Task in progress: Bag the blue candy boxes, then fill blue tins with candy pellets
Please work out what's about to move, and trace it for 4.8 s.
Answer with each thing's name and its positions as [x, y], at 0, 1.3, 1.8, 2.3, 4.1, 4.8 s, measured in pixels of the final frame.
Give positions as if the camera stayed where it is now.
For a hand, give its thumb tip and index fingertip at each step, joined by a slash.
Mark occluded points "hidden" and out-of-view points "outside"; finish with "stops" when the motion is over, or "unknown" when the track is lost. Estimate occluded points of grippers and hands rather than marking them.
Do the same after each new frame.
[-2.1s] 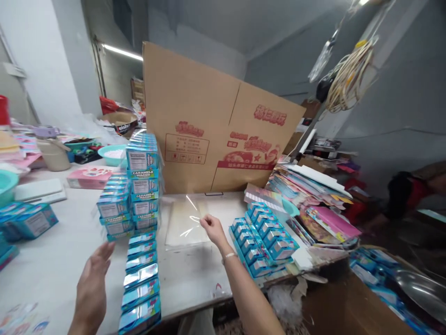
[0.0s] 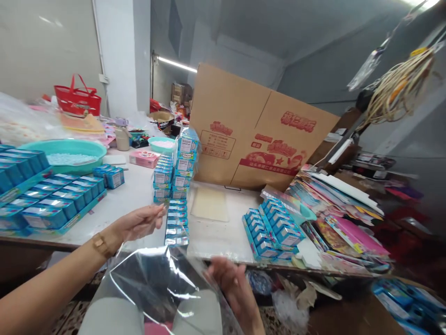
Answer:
tray of blue candy boxes: [177, 224] [177, 224] [175, 209] [177, 208] [172, 216] [179, 252]
clear plastic bag: [160, 288] [180, 292] [179, 185] [178, 189] [173, 214] [180, 251]
left hand: [164, 211]/[159, 215] [165, 241]/[165, 255] unknown
right hand: [240, 266]/[210, 261] [193, 235]/[189, 245] [187, 196]/[190, 206] [188, 191]/[190, 199] [188, 212]/[184, 209] unknown

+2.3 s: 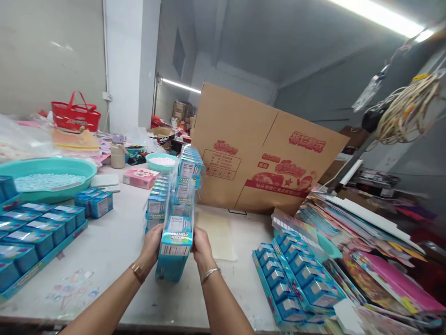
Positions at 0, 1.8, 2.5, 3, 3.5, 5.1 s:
tray of blue candy boxes: [175, 247] [172, 258] [177, 316] [179, 324] [177, 327] [179, 293]
clear plastic bag: [178, 221] [172, 256] [177, 319] [178, 332] [176, 334] [178, 302]
right hand: [189, 224]/[191, 235] [189, 253]/[183, 247] unknown

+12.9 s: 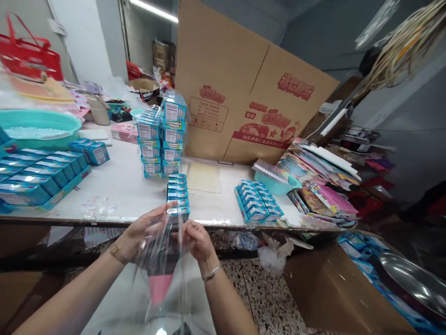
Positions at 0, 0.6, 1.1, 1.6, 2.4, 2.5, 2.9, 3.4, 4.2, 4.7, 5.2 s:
tray of blue candy boxes: [178, 196] [178, 196] [179, 197] [176, 181] [175, 180] [181, 200] [176, 208] [178, 213] [146, 141] [120, 83] [141, 102]
clear plastic bag: [162, 274] [182, 268] [186, 174] [179, 155] [175, 170] [180, 201] [176, 210] [178, 211] [143, 137] [115, 77] [137, 96]
left hand: [169, 208]/[176, 205] [167, 217]/[163, 227] [161, 190]/[162, 197] [167, 171]/[163, 174] [171, 174]/[171, 181] [170, 184]/[169, 177] [165, 184]/[167, 182] [168, 180]/[172, 184] unknown
right hand: [189, 220]/[185, 230] [192, 209]/[192, 219] [192, 188]/[192, 192] unknown

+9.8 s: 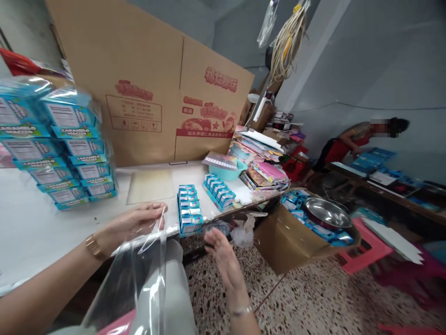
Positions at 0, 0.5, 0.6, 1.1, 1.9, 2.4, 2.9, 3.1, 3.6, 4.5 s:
tray of blue candy boxes: [189, 209] [189, 209] [189, 209] [189, 209] [187, 194] [187, 201] [187, 210] [183, 218] [185, 220] [184, 215]
clear plastic bag: [139, 279] [182, 269] [186, 269] [203, 262] [187, 173] [187, 191] [186, 212] [183, 222] [184, 217] [184, 215]
left hand: [166, 211]/[164, 213] [186, 230]/[187, 235] [188, 232]/[184, 242] [182, 222]/[179, 237] [182, 178]/[175, 187] unknown
right hand: [228, 245]/[213, 231] [217, 230]/[212, 238] [216, 223]/[211, 228] [205, 217]/[204, 228] [195, 182]/[194, 186] unknown

